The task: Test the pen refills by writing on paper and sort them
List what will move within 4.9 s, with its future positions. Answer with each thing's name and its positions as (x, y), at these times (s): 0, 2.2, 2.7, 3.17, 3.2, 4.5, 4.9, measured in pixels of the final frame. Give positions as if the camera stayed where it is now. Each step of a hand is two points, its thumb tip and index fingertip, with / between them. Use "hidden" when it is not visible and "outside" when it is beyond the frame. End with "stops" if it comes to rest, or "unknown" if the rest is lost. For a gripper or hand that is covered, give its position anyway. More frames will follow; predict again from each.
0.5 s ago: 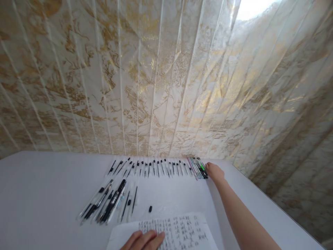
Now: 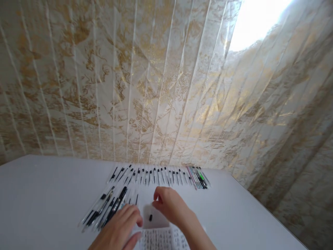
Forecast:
clear pen barrel: hidden (144, 214) (144, 220) (144, 225) (142, 227) (148, 189) (167, 189)
black pen refill: (137, 201) (137, 201) (151, 206) (160, 201) (160, 200) hidden hidden
right hand: (158, 202)/(156, 200) (165, 210)/(165, 208) (152, 203)/(154, 199) (161, 202)/(160, 204) (162, 200)/(161, 204) (154, 182)/(155, 182) (166, 171)/(162, 168)

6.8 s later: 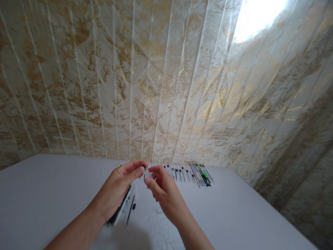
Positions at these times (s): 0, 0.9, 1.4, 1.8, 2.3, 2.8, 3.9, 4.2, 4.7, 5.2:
sheet of paper with handwriting: hidden hidden hidden hidden hidden hidden outside (170, 236) (168, 237) (164, 240)
clear pen barrel: (151, 178) (155, 177) (154, 172) (154, 171) (153, 171) (152, 171) (175, 170) (175, 175) (175, 217) (172, 220)
small black pen end cap: (144, 167) (142, 166) (140, 164) (139, 163) (137, 162) (135, 161) (192, 163) (195, 174) (190, 216) (183, 212)
left hand: (146, 167)/(148, 166) (143, 165)/(142, 163) (138, 162)/(137, 162) (136, 161)/(135, 161) (134, 164)/(136, 158) (133, 162)/(133, 158) outside (162, 211)/(164, 214) (144, 206)/(149, 213) (139, 230)/(148, 221)
right hand: (147, 177)/(149, 177) (151, 179)/(152, 178) (156, 178)/(156, 178) (156, 177)/(159, 180) (159, 173)/(161, 180) (158, 175)/(158, 185) (160, 174)/(157, 177) (158, 174)/(154, 177) (160, 218)/(161, 218) (156, 224)/(159, 229)

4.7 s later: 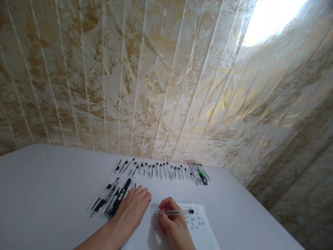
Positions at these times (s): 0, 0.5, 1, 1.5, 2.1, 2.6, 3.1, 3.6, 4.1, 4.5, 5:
clear pen barrel: (175, 212) (171, 214) (171, 223) (171, 222) (162, 209) (158, 207) (157, 209) (174, 213) (170, 217) stops
small black pen end cap: (191, 212) (185, 208) (186, 223) (185, 220) (179, 203) (175, 202) (174, 206) (195, 212) (186, 215) (183, 216) (183, 214)
left hand: (145, 201)/(149, 208) (140, 223)/(148, 215) (139, 224)/(148, 218) (138, 226)/(149, 222) (147, 216)/(148, 224) (143, 213)/(143, 221) (140, 215)/(140, 218) (148, 226)/(153, 220) (136, 224)/(150, 211) stops
right hand: (161, 212)/(162, 213) (157, 219)/(159, 223) (158, 222)/(160, 228) (158, 223)/(161, 227) (169, 207)/(166, 201) (177, 200)/(176, 210) (174, 198)/(179, 218) (163, 205)/(160, 217) (156, 221)/(158, 225) stops

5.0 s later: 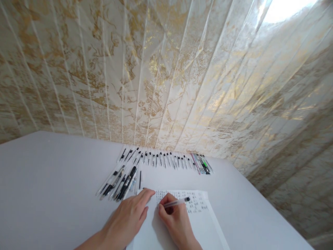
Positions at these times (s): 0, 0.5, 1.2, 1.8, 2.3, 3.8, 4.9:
sheet of paper with handwriting: (176, 222) (176, 222) (176, 222) (176, 222) (176, 222) (174, 208) (175, 210)
clear pen barrel: (174, 203) (181, 197) (157, 196) (188, 176) (213, 166) stops
small black pen end cap: (187, 199) (196, 195) (166, 195) hidden hidden hidden hidden
black pen refill: (140, 180) (140, 180) (140, 180) (140, 180) (140, 180) (140, 180) (148, 179)
left hand: (141, 208)/(155, 197) (141, 207)/(155, 190) (150, 205)/(147, 173) (148, 212)/(155, 184) (153, 211)/(165, 203) (143, 171)/(140, 176) (139, 168)/(136, 167)
right hand: (161, 206)/(161, 209) (164, 198)/(165, 205) (148, 203)/(144, 202) (181, 175)/(177, 178) (213, 166)/(215, 165) (158, 187)/(158, 180) (150, 185)/(151, 181)

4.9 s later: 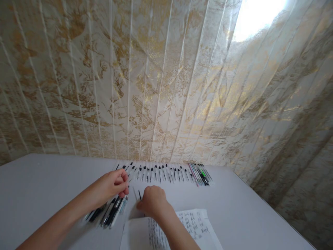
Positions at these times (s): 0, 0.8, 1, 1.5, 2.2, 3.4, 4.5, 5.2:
sheet of paper with handwriting: (168, 233) (166, 233) (166, 233) (187, 245) (195, 245) (192, 247) stops
clear pen barrel: (135, 194) (140, 183) (142, 180) (144, 199) (141, 207) (144, 188) (147, 187) (146, 184)
black pen refill: (140, 198) (159, 166) (150, 174) hidden hidden hidden hidden hidden
small black pen end cap: hidden hidden hidden (168, 228) hidden (154, 184) (158, 183) (157, 181)
left hand: (129, 186)/(126, 186) (140, 187)/(140, 187) (141, 186)/(141, 186) (138, 205)/(141, 206) (132, 211)/(136, 213) (136, 195)/(143, 200) (142, 193)/(150, 196) (140, 192)/(149, 192)
right hand: (142, 204)/(145, 199) (158, 167)/(161, 169) (153, 174)/(154, 172) (170, 225)/(162, 218) (165, 222)/(156, 221) (152, 187)/(156, 186) (157, 176)/(165, 190) (158, 176)/(159, 186)

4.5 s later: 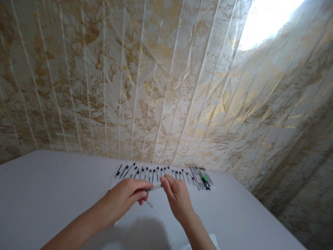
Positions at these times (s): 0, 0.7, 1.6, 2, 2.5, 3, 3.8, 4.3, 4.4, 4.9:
sheet of paper with handwriting: (203, 243) (203, 243) (203, 243) (203, 243) (203, 243) (203, 243) (203, 243) outside (181, 244) (175, 233)
clear pen barrel: (151, 188) (150, 185) (150, 185) (150, 186) (152, 189) (151, 185) (189, 170) (196, 167) (192, 163) (177, 213)
small black pen end cap: (162, 185) (161, 182) (159, 183) (159, 185) (161, 187) (160, 183) (207, 168) (213, 174) (208, 171) (193, 216)
left hand: (146, 194)/(154, 196) (144, 192)/(152, 193) (145, 191)/(152, 192) (143, 191)/(152, 192) (145, 195)/(153, 196) (146, 190)/(153, 190) (148, 206)/(156, 211) outside (149, 237)/(150, 244) (148, 205)/(152, 208)
right hand: (161, 177)/(168, 192) (162, 177)/(163, 187) (159, 180)/(162, 190) (161, 178)/(165, 193) (162, 176)/(164, 188) (162, 176)/(166, 189) (195, 160)/(186, 168) (196, 160)/(185, 158) (190, 157)/(182, 156) (164, 214)/(160, 212)

